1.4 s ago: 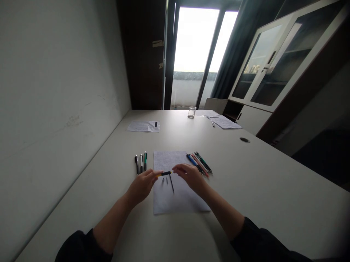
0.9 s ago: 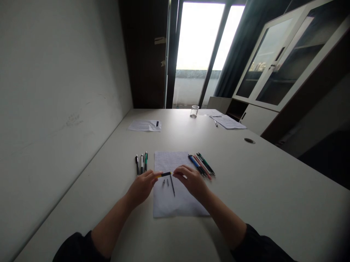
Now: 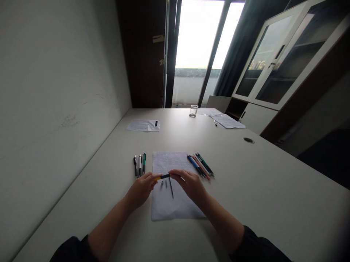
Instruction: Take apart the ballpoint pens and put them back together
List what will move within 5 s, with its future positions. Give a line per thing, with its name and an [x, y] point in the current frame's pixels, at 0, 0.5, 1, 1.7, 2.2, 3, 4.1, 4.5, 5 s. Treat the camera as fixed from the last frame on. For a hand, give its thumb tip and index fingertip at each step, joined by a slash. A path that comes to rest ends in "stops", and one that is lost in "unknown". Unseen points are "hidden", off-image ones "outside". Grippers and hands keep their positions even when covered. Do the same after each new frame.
thin ink refill: [171, 188] [171, 186] [172, 191] [182, 170] [180, 168] [169, 171] [169, 172] [170, 173] hidden
small pen spring: [166, 184] [166, 184] [166, 184] [166, 184] [166, 184] [166, 184] [174, 171] [173, 172] [170, 176]
right hand: [174, 176]/[170, 173] [173, 186]/[169, 185] [177, 186]/[176, 191] [183, 169]/[181, 170] [186, 166]/[185, 166] [170, 182]/[167, 177] [177, 171]/[177, 169] [177, 171]/[177, 169] [173, 177]/[173, 176]

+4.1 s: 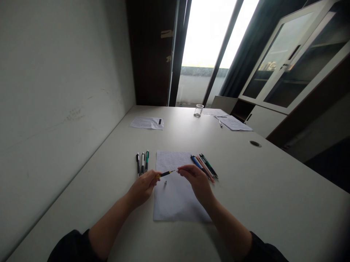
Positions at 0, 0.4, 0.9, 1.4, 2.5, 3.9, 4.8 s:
silver pen tip cone: [165, 183] [165, 183] [165, 183] [165, 183] [175, 172] [174, 180] [175, 178]
right hand: [181, 171]/[181, 169] [181, 171]/[181, 169] [176, 176]/[176, 175] [174, 179]/[174, 174] [177, 173]/[177, 172] [174, 178]/[176, 187] [173, 182]/[173, 174]

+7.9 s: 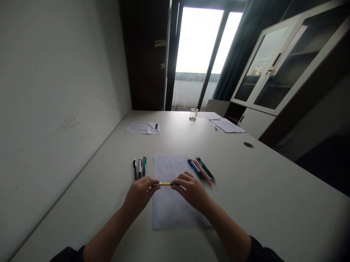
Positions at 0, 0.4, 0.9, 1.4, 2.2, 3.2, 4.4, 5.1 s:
yellow pen with black grip: [166, 184] [173, 181] [199, 168] [199, 169] [198, 169] [193, 176] [178, 171] [178, 171]
silver pen tip cone: hidden hidden [191, 183] [190, 184] [190, 184] [175, 176] [167, 178] [168, 178]
left hand: [159, 188]/[160, 184] [159, 186]/[156, 175] [155, 181]/[154, 174] [155, 182]/[155, 175] [156, 183]/[156, 177] [159, 195]/[166, 192] [160, 199]/[168, 188] [160, 199]/[167, 189]
right hand: [172, 188]/[170, 185] [176, 187]/[171, 176] [198, 168]/[208, 152] [198, 167]/[206, 153] [197, 168]/[206, 154] [186, 169]/[183, 172] [168, 171]/[172, 177] [169, 171]/[172, 177]

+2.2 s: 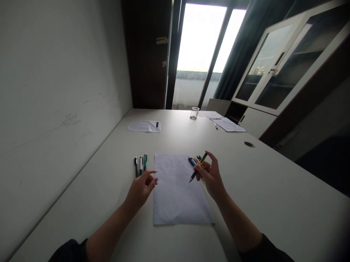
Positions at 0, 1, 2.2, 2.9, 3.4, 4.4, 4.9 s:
yellow pen with black grip: [199, 167] [193, 174] [178, 169] [179, 169] [178, 169] [209, 160] [217, 161]
silver pen tip cone: [190, 181] [176, 174] [168, 176] [168, 175] [168, 176] hidden hidden
left hand: [157, 180]/[157, 174] [160, 192]/[167, 189] [161, 195]/[168, 186] stops
right hand: [198, 165]/[207, 152] [187, 167]/[184, 169] [169, 169]/[173, 175] [170, 169]/[173, 175] [170, 170]/[173, 175] [203, 160]/[210, 150] [213, 162]/[215, 151]

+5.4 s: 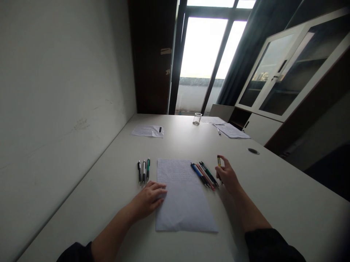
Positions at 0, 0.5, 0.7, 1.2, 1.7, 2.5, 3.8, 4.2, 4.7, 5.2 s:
yellow pen with black grip: [220, 167] [214, 170] [212, 171] stops
black ballpoint pen: [139, 172] [139, 172] [139, 172] [140, 169] [139, 166] [163, 179] [168, 188] stops
left hand: [163, 200]/[170, 193] [153, 185]/[158, 185] [141, 174]/[143, 172] [142, 170]/[139, 172] [141, 166]/[134, 156] [163, 176]/[153, 161] [166, 189]/[168, 186] [167, 189]/[170, 188] [166, 188]/[169, 189] [161, 188]/[167, 191]
right hand: [217, 167]/[219, 157] [211, 167]/[210, 162] [213, 166]/[211, 166] [222, 165]/[218, 165] [206, 168]/[201, 167] [170, 192]/[171, 195] [177, 185]/[177, 193] stops

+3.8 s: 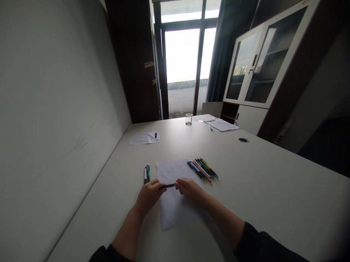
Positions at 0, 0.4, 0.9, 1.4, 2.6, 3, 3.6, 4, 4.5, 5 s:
left hand: [166, 189]/[168, 186] [167, 189]/[169, 187] [166, 188]/[169, 189] [162, 189]/[167, 191] [162, 190]/[165, 193] [162, 190]/[165, 192] [164, 189]/[166, 191] [164, 189]/[165, 191] [164, 189]/[166, 191] [161, 189]/[169, 182]
right hand: [176, 184]/[177, 191] [175, 185]/[176, 191] [175, 184]/[176, 190] [174, 186]/[175, 190] [173, 189]/[173, 187] [174, 188]/[172, 185] stops

